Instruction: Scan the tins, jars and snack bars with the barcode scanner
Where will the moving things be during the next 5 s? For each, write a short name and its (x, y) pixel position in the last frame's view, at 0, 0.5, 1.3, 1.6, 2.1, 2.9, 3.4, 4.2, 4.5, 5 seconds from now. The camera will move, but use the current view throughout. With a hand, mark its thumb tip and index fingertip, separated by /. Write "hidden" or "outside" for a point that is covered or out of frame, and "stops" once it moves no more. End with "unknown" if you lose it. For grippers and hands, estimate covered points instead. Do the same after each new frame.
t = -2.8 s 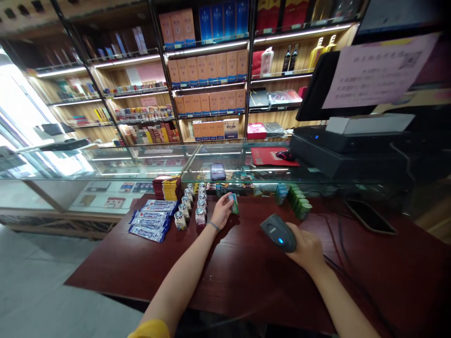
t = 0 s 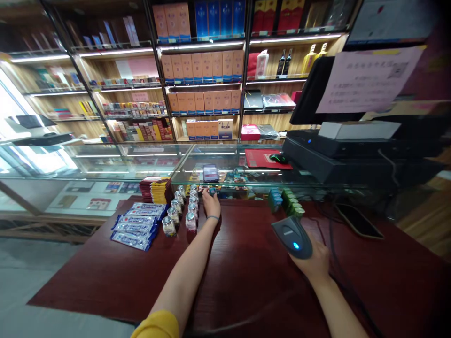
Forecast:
gray barcode scanner: (294, 238) (268, 241) (268, 242) (300, 232) (317, 233) (309, 235) (280, 236) (241, 247) (240, 249) (235, 255)
small blue tin: (212, 192) (226, 209) (227, 208) (249, 202) (279, 205) stops
left hand: (215, 194)/(209, 188) (225, 206)/(224, 198) (226, 208)/(223, 198) (255, 206)/(248, 200) (281, 211)/(277, 204) (280, 213)/(272, 200) (206, 213)/(200, 204) (196, 227)/(191, 212) (198, 221)/(190, 206) (198, 221)/(194, 205)
right hand: (292, 240)/(295, 230) (276, 246)/(273, 231) (277, 248)/(273, 234) (298, 237)/(305, 227) (311, 236)/(322, 226) (307, 238)/(315, 227) (282, 242)/(283, 230) (250, 249)/(243, 238) (247, 251)/(243, 238) (241, 257)/(237, 244)

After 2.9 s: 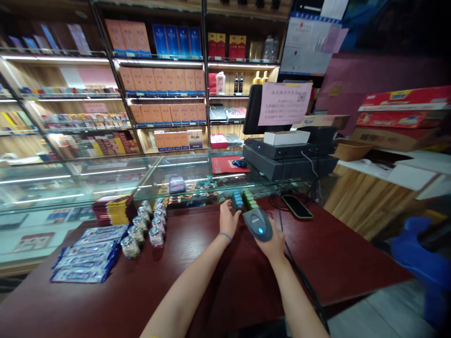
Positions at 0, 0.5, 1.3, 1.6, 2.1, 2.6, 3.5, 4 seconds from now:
gray barcode scanner: (259, 225) (237, 232) (205, 250) (203, 251) (200, 259) (209, 245) (248, 224) (247, 225)
pink jar with silver lid: (156, 238) (157, 238) (158, 237) (164, 233) (164, 234) (171, 240) (222, 198) (223, 199)
left hand: (240, 212)/(232, 201) (167, 223)/(160, 216) (161, 241)/(155, 227) (162, 234)/(154, 220) (161, 234)/(158, 218) (170, 243)/(166, 225) (225, 202)/(219, 194) (227, 201)/(220, 194)
right hand: (257, 229)/(261, 217) (238, 236)/(238, 226) (212, 249)/(206, 240) (210, 252)/(206, 241) (206, 260)/(201, 248) (216, 248)/(212, 237) (246, 228)/(249, 217) (245, 227)/(248, 218)

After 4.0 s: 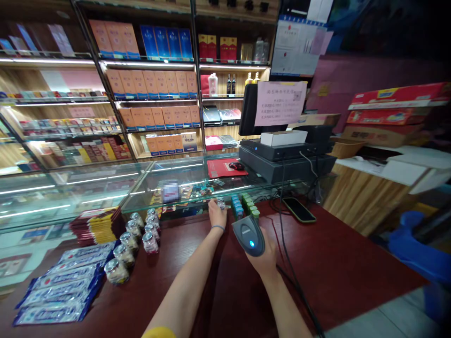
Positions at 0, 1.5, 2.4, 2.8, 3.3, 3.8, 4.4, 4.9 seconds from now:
gray barcode scanner: (249, 237) (212, 260) (206, 267) (220, 249) (250, 235) (257, 234) (254, 234) (236, 240)
pink jar with silver lid: (150, 242) (155, 239) (163, 250) (166, 244) (212, 216) (224, 210) stops
left hand: (225, 208)/(218, 200) (161, 244)/(149, 230) (158, 250)/(156, 228) (173, 247)/(165, 233) (219, 224)/(210, 211) (229, 215)/(222, 205) (228, 218)/(216, 202) (162, 233)/(153, 224)
right hand: (248, 239)/(250, 229) (218, 262)/(214, 249) (216, 269)/(209, 254) (223, 254)/(224, 241) (247, 238)/(254, 228) (252, 238)/(262, 222) (250, 239)/(257, 227) (235, 244)/(240, 235)

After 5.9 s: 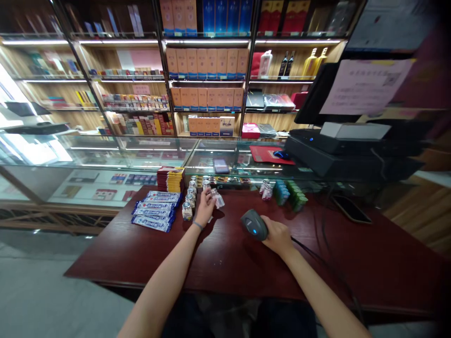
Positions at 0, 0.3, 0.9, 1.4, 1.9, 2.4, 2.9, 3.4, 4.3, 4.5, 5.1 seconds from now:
gray barcode scanner: (255, 225) (246, 234) (254, 228) (286, 213) (309, 208) (309, 209) (299, 210) (268, 216) (257, 221) (259, 222) (250, 234)
pink jar with silver lid: (217, 199) (220, 201) (221, 203) (241, 196) (269, 195) (272, 196) stops
pink jar with silver lid: (207, 187) (207, 187) (207, 187) (207, 187) (207, 187) (207, 187) (207, 187) (207, 187) (209, 189) (217, 193) (219, 200)
left hand: (216, 198)/(211, 188) (220, 201)/(218, 191) (223, 204)/(217, 192) (247, 200)/(240, 190) (274, 202)/(268, 192) (277, 202)/(272, 191) (256, 197)/(245, 182) (214, 196)/(203, 184) (214, 192)/(208, 183) (218, 193)/(212, 183) (217, 197)/(214, 189)
right hand: (260, 228)/(259, 217) (255, 235)/(251, 224) (261, 230)/(259, 220) (288, 216)/(294, 210) (306, 213)/(316, 209) (306, 213)/(316, 209) (297, 214)/(306, 210) (273, 219)/(274, 212) (263, 224)/(263, 215) (263, 225)/(263, 216) (258, 234)/(253, 222)

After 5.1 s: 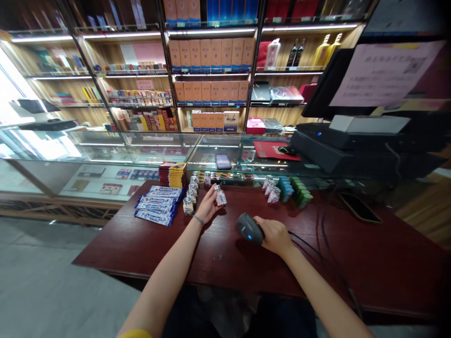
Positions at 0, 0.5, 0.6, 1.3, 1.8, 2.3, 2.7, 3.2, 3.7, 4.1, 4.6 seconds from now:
gray barcode scanner: (250, 230) (250, 231) (251, 230) (302, 209) (316, 209) (315, 209) (300, 209) (260, 213) (252, 213) (253, 217) (249, 222)
pink jar with silver lid: (220, 196) (220, 197) (221, 197) (241, 196) (277, 200) stops
pink jar with silver lid: (207, 178) (207, 178) (207, 178) (207, 178) (207, 178) (207, 178) (207, 178) (208, 179) (213, 179) (218, 194) (217, 194)
left hand: (218, 193)/(216, 184) (218, 192)/(216, 184) (219, 193)/(214, 183) (245, 198)/(239, 186) (278, 209)/(281, 196) (280, 209)/(277, 191) (237, 191)/(232, 183) (214, 184)/(207, 172) (216, 182)/(213, 175) (218, 189)/(214, 183) (217, 190)/(212, 183)
right hand: (259, 230)/(254, 219) (258, 232)/(253, 221) (259, 231)/(255, 219) (298, 212)/(311, 206) (310, 212)/(324, 208) (309, 212)/(322, 208) (296, 212)/(304, 209) (266, 216)/(264, 207) (259, 214)/(255, 206) (259, 222)/(255, 210) (258, 229)/(253, 218)

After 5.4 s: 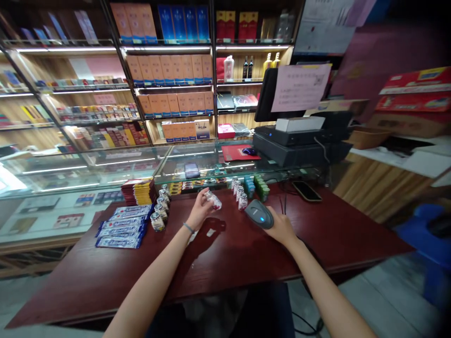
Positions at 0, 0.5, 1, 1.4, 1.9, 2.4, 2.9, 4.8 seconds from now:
gray barcode scanner: (259, 215) (278, 216) (278, 209) (241, 206) (209, 216) (216, 219) (211, 228) (261, 185)
pink jar with silver lid: (214, 200) (245, 205) (247, 207) stops
yellow jar with silver lid: (157, 222) (157, 222) (157, 222) (157, 222) (150, 214) (163, 213) (185, 215) (226, 184)
left hand: (214, 201)/(209, 190) (250, 213)/(241, 198) (249, 212)/(237, 198) (178, 203)/(173, 198) (152, 211)/(145, 208) (164, 215)/(151, 208) (183, 215)/(180, 202) (230, 189)/(224, 183)
right hand: (263, 221)/(262, 211) (281, 222)/(281, 213) (281, 214)/(282, 204) (246, 209)/(244, 201) (214, 221)/(212, 216) (220, 220)/(216, 219) (219, 232)/(212, 219) (256, 192)/(259, 184)

